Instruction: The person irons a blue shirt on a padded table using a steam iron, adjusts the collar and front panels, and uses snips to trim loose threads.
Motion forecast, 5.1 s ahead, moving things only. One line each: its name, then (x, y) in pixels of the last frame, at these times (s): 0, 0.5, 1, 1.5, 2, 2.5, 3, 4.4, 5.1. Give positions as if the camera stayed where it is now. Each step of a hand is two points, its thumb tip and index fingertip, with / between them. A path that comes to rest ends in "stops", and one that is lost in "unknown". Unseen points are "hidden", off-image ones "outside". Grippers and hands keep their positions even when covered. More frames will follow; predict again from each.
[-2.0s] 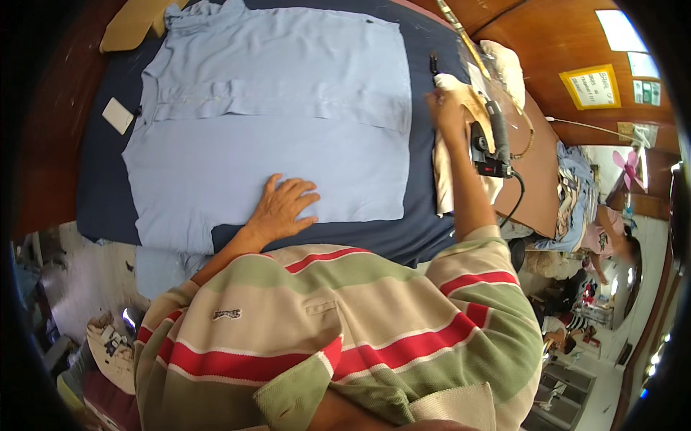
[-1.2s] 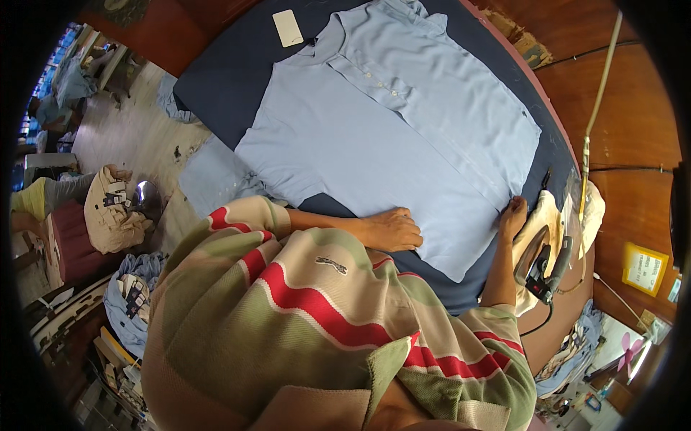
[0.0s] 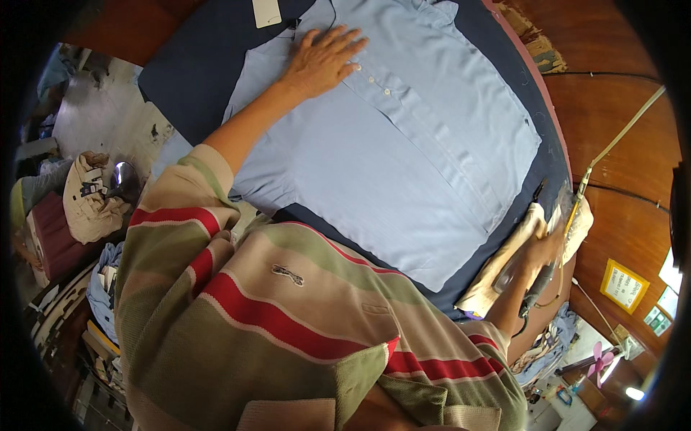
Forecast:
black steam iron: (527, 278) (524, 279) (453, 171) (433, 148) (443, 134) (445, 133) (439, 127) (431, 85) (444, 136)
left hand: (352, 66)/(362, 42) (370, 106)/(377, 97) (338, 37)/(328, 30) (341, 33)/(331, 27) (332, 30)/(333, 21) (371, 99)/(386, 70) (373, 99)/(384, 68) (337, 75)/(350, 44) (339, 74)/(351, 45)
right hand: (537, 219)/(560, 219) (540, 261)/(541, 268) (454, 148)/(471, 137) (429, 112)/(451, 123) (440, 87)/(457, 99) (443, 91)/(460, 101) (429, 88)/(449, 93) (415, 74)/(423, 51) (439, 121)/(455, 110)

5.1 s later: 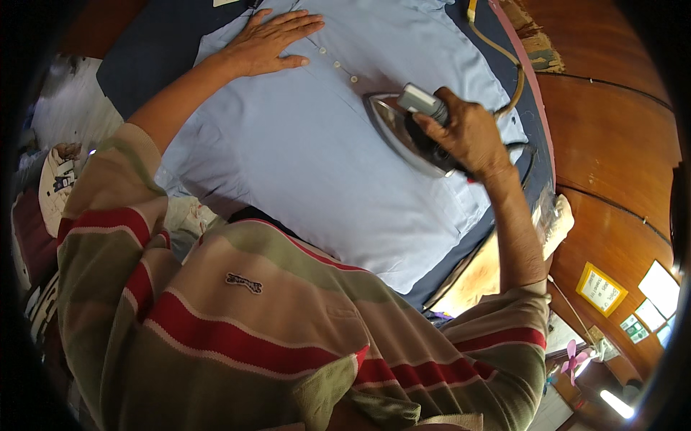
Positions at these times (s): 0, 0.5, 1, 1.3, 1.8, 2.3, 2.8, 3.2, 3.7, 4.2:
black steam iron: (419, 135) (436, 123) (401, 64) (421, 74) (397, 147) (364, 130) (352, 141) (335, 137) (342, 147) (379, 130)
left hand: (305, 59)/(321, 26) (300, 59)/(324, 28) (295, 59)/(319, 27) (309, 65)/(335, 38) (335, 87)/(357, 63) (313, 64)/(345, 42) (311, 67)/(347, 41) (310, 66)/(350, 40) (307, 68)/(344, 47) (299, 66)/(336, 45)
right hand: (414, 118)/(435, 105) (439, 82)/(456, 86) (403, 65)/(406, 32) (417, 56)/(428, 41) (399, 116)/(426, 119) (362, 100)/(392, 105) (359, 109)/(389, 123) (353, 102)/(376, 112) (366, 118)/(383, 123) (403, 96)/(419, 105)

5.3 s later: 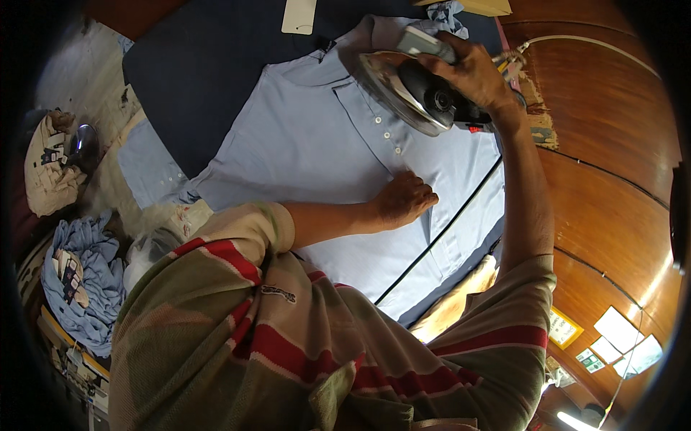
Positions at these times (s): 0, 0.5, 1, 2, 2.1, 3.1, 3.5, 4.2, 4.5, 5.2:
light blue buttoned shirt: (373, 178) (374, 185) (371, 181) (335, 159) (335, 158) (300, 161) (308, 157) (379, 178) (379, 178) (378, 164)
black steam iron: (421, 92) (418, 109) (442, 150) (375, 193) (375, 192) (347, 148) (353, 165) (411, 262) (443, 303) (482, 308)
left hand: (424, 207)/(426, 205) (418, 215)/(422, 213) (309, 92)/(316, 81) (322, 84)/(314, 83) (322, 85)/(314, 84) (286, 93)/(288, 86) (285, 93)/(289, 86) (321, 117)/(349, 95) (340, 156)/(371, 136) (301, 85)/(308, 73)
right hand: (422, 59)/(430, 44) (424, 99)/(428, 79) (457, 144)/(465, 123) (386, 180)/(404, 172) (386, 180)/(404, 172) (359, 139)/(377, 127) (362, 157)/(387, 147) (429, 245)/(442, 236) (463, 296)/(477, 285) (473, 247)/(484, 240)

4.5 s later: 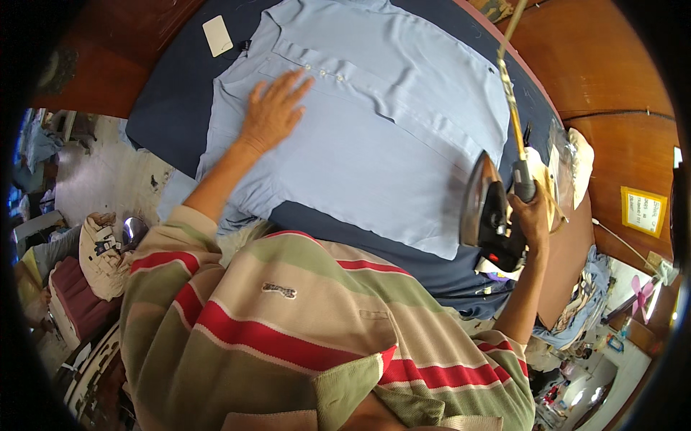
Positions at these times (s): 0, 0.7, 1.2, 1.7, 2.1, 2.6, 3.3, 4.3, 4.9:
light blue buttoned shirt: (362, 121) (364, 114) (356, 122) (346, 123) (341, 137) (343, 146) (355, 127) (354, 123) (345, 126)
black steam iron: (494, 213) (541, 204) stops
left hand: (302, 111)/(311, 81) (249, 82)/(250, 72) (255, 82)/(253, 75) (265, 81)/(261, 75) (264, 79)/(261, 74) (264, 84)/(278, 69) (289, 88)/(288, 64) (282, 95)/(290, 71) (282, 70)/(279, 64)
right hand: (511, 195)/(523, 179) (500, 145)/(507, 133) (463, 128)/(476, 112) (284, 67)/(279, 61) (296, 92)/(280, 81) (295, 100)/(282, 80) (366, 120)/(376, 90) (444, 123)/(461, 106) (298, 76)/(302, 68)

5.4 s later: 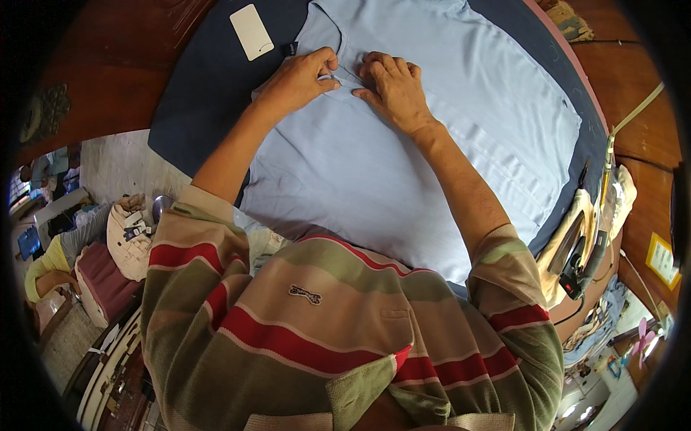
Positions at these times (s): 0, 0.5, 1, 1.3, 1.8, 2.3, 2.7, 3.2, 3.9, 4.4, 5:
light blue buttoned shirt: (406, 145) (382, 157) (386, 157) (380, 162) (418, 147) (416, 148) (423, 146) (423, 146) (423, 146) (354, 150) (339, 157)
black steam iron: (578, 262) (578, 262) (578, 262) (578, 262) (578, 262) (578, 262) (578, 262) (578, 271) (528, 302) (261, 179) (273, 137)
left hand: (337, 84)/(329, 69) (335, 79)/(331, 65) (323, 91)/(326, 89) (333, 105)/(338, 86) (332, 106)/(336, 81) (315, 103)/(329, 79) (327, 111)/(338, 80) (343, 102)/(343, 67) (371, 118)/(373, 82) (290, 97)/(283, 82) (285, 97)/(278, 98)
right hand: (359, 94)/(363, 77) (374, 129)/(365, 111) (382, 122)/(376, 113) (373, 135)/(370, 112) (514, 161)/(523, 144) (527, 203)/(544, 187) (578, 214)/(598, 212) (605, 204)/(609, 208) (567, 234)/(579, 226) (373, 81)/(414, 94) (333, 100)/(373, 97)

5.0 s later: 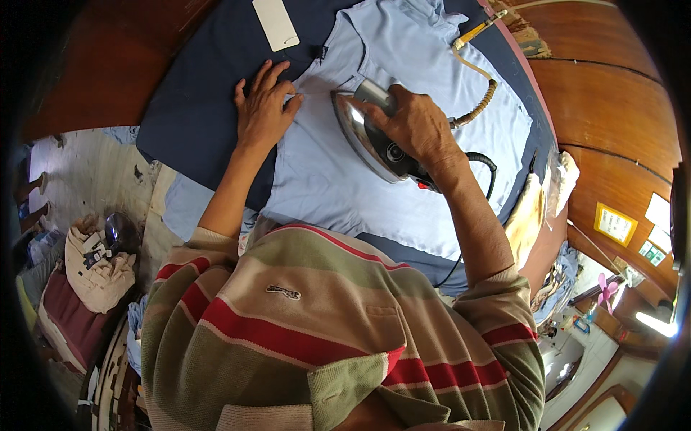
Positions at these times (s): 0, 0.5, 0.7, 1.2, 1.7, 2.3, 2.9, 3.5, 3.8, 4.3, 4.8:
light blue buttoned shirt: (348, 156) (351, 157) (353, 158) (340, 152) (326, 145) (337, 126) (350, 133) (410, 139) (417, 138) (419, 148) (417, 156)
black steam iron: (380, 138) (387, 137) (387, 138) (385, 150) (370, 143) (386, 118) (397, 148) (465, 139) (484, 157) (522, 245) (524, 134)
left hand: (297, 98)/(288, 98) (299, 98)/(290, 96) (321, 98)/(311, 93) (318, 101)/(310, 99) (316, 93)/(313, 85) (326, 39)/(326, 30) (323, 31)/(322, 24) (352, 69)/(354, 62) (355, 70)/(359, 62) (388, 74)/(386, 71) (336, 62)/(331, 54)
right hand: (370, 107)/(395, 107) (382, 107)/(404, 112) (382, 108)/(404, 109) (393, 129)/(408, 111) (382, 119)/(398, 106) (399, 81)/(417, 85) (413, 117)/(426, 107) (474, 121)/(478, 104) (493, 148)/(501, 135) (531, 235)/(542, 216) (529, 109)/(533, 86)

